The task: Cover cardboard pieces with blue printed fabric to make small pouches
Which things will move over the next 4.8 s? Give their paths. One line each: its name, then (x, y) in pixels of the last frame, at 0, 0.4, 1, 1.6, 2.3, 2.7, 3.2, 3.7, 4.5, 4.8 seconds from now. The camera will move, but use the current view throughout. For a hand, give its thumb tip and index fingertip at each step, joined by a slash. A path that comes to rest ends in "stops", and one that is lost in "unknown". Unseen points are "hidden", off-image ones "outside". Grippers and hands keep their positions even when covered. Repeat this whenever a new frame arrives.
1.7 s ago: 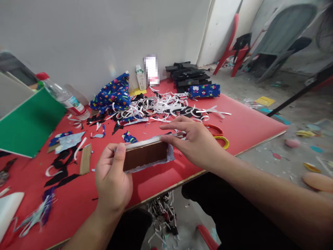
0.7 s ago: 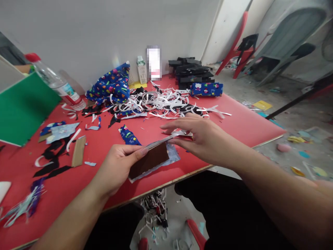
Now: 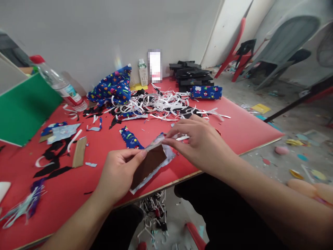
brown cardboard piece with blue printed fabric: (151, 164) (155, 169) (157, 164) (157, 169) (158, 167) (157, 166) (161, 161) (158, 161) (153, 188) (151, 185)
thin roll of white double-sided tape: (181, 138) (181, 137) (182, 140) (181, 138) hidden hidden hidden hidden (180, 130) (175, 127)
left hand: (149, 150)/(150, 153) (153, 154)/(154, 160) (163, 147)/(164, 148) (163, 153)/(163, 155) (162, 146)/(165, 152) (157, 146)/(161, 152) (158, 146)/(165, 150) (156, 147)/(167, 149) (164, 158)/(159, 164) (160, 155)/(155, 159)
right hand: (161, 141)/(167, 142) (162, 139)/(167, 142) (161, 141)/(163, 143) (161, 141)/(166, 146) (159, 144)/(162, 145) (159, 142)/(161, 144) (160, 144)/(164, 146) (159, 146)/(160, 147) (170, 153)/(165, 160) (164, 147)/(159, 153)

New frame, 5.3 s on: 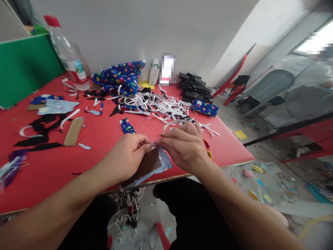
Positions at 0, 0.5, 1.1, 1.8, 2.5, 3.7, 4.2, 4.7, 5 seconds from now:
brown cardboard piece with blue printed fabric: (148, 165) (141, 162) (141, 159) (139, 160) (145, 149) (156, 135) (166, 142) (164, 157) (159, 156)
thin roll of white double-sided tape: (174, 129) (173, 130) (179, 138) (174, 129) (161, 122) stops
left hand: (156, 143)/(153, 155) (150, 141)/(149, 145) (152, 139)/(148, 139) (152, 140)/(148, 141) (149, 128)/(143, 130) (155, 137)/(147, 155) (163, 152)/(158, 125) (162, 141)/(161, 148) (158, 140)/(159, 148)
right hand: (159, 141)/(156, 143) (174, 133)/(164, 120) (188, 123)/(192, 95) (182, 126)/(177, 109) (166, 122)/(170, 108) (160, 136)/(155, 135) (165, 138)/(169, 124) (159, 142)/(162, 138) (164, 146)/(156, 147)

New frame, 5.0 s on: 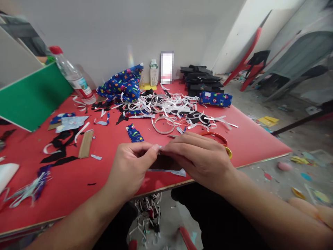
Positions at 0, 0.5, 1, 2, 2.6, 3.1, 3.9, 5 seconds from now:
brown cardboard piece with blue printed fabric: (165, 162) (165, 163) (165, 164) (166, 167) (167, 168) (167, 166) (150, 147) (165, 168)
left hand: (163, 145)/(165, 154) (162, 148)/(166, 153) (162, 148)/(165, 159) (161, 148)/(160, 165) (162, 148)/(163, 165) (163, 147)/(164, 163) (129, 127)/(127, 133) (150, 184)/(158, 168)
right hand: (170, 152)/(160, 154) (165, 152)/(163, 155) (167, 153)/(165, 155) (173, 157)/(161, 157) (175, 156)/(163, 157) (175, 153)/(167, 159) (193, 124)/(191, 112) (169, 154)/(168, 154)

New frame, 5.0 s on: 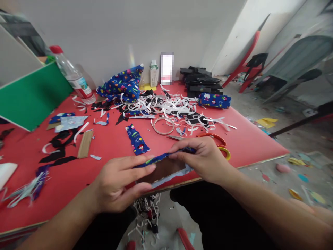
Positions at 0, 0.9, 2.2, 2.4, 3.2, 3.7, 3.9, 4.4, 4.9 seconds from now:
brown cardboard piece with blue printed fabric: (164, 169) (166, 170) (162, 169) (163, 169) (168, 163) (162, 170) (166, 168) (176, 148) (176, 150)
left hand: (149, 184)/(158, 168) (155, 159)/(163, 159) (159, 152)/(165, 165) (159, 155)/(156, 171) (151, 154)/(166, 168) (155, 143)/(161, 152) (164, 147)/(171, 160) (170, 159)/(169, 176) (163, 151)/(161, 172)
right hand: (169, 155)/(167, 155) (171, 163)/(161, 130) (161, 154)/(166, 157) (162, 154)/(166, 158) (166, 143)/(166, 151) (158, 150)/(159, 153) (162, 145)/(163, 149) (180, 128)/(176, 129) (179, 129)/(172, 129)

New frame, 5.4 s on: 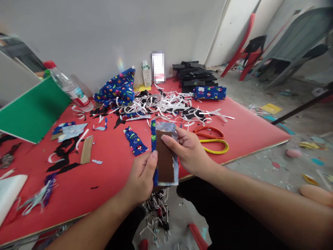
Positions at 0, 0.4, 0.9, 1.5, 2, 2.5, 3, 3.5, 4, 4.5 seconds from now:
brown cardboard piece with blue printed fabric: (164, 154) (157, 168) (161, 155) (170, 140) (171, 130) (161, 145) (160, 155) (153, 159) (152, 158) (141, 158)
thin roll of white double-sided tape: (157, 122) (157, 122) (157, 122) (157, 122) (157, 122) (157, 122) (157, 122) (159, 126) (161, 139) (139, 177)
left hand: (159, 151)/(166, 168) (145, 143)/(158, 160) (157, 144)/(160, 158) (161, 150)/(157, 171) (160, 150)/(162, 166) (157, 147)/(156, 150) (156, 148)/(151, 151) (149, 152)/(147, 155) (142, 147)/(145, 152) (140, 146)/(143, 149)
right hand: (159, 137)/(161, 138) (148, 152)/(152, 154) (158, 140)/(159, 144) (172, 123)/(170, 125) (171, 129)/(172, 118) (163, 146)/(154, 142) (174, 122)/(172, 123) (160, 123)/(151, 119) (166, 135)/(167, 132) (143, 159)/(143, 154)

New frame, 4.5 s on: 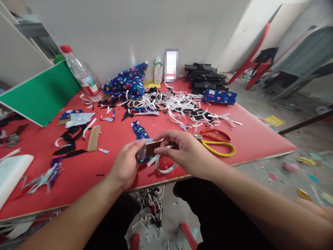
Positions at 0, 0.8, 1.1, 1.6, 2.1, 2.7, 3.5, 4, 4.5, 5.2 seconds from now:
brown cardboard piece with blue printed fabric: (151, 150) (149, 153) (151, 155) (155, 148) (156, 149) (155, 155) (153, 161) (160, 162) (159, 159) (156, 151)
thin roll of white double-sided tape: (167, 160) (165, 155) (168, 155) (191, 143) (196, 144) (189, 147) (187, 146) (188, 145) (184, 145) (177, 147)
left hand: (152, 138)/(152, 142) (153, 139)/(157, 145) (153, 141)/(158, 150) (146, 139)/(149, 149) (146, 139)/(148, 150) (157, 149)/(155, 153) (157, 148)/(155, 151) (162, 147)/(162, 151) (160, 143)/(161, 152) (155, 144)/(158, 137)
right hand: (154, 151)/(154, 146) (153, 142)/(154, 147) (151, 145)/(152, 148) (166, 137)/(171, 140) (166, 137)/(171, 141) (164, 143)/(167, 146) (168, 141)/(164, 136) (165, 145)/(160, 140) (169, 147)/(165, 151) (164, 153)/(157, 153)

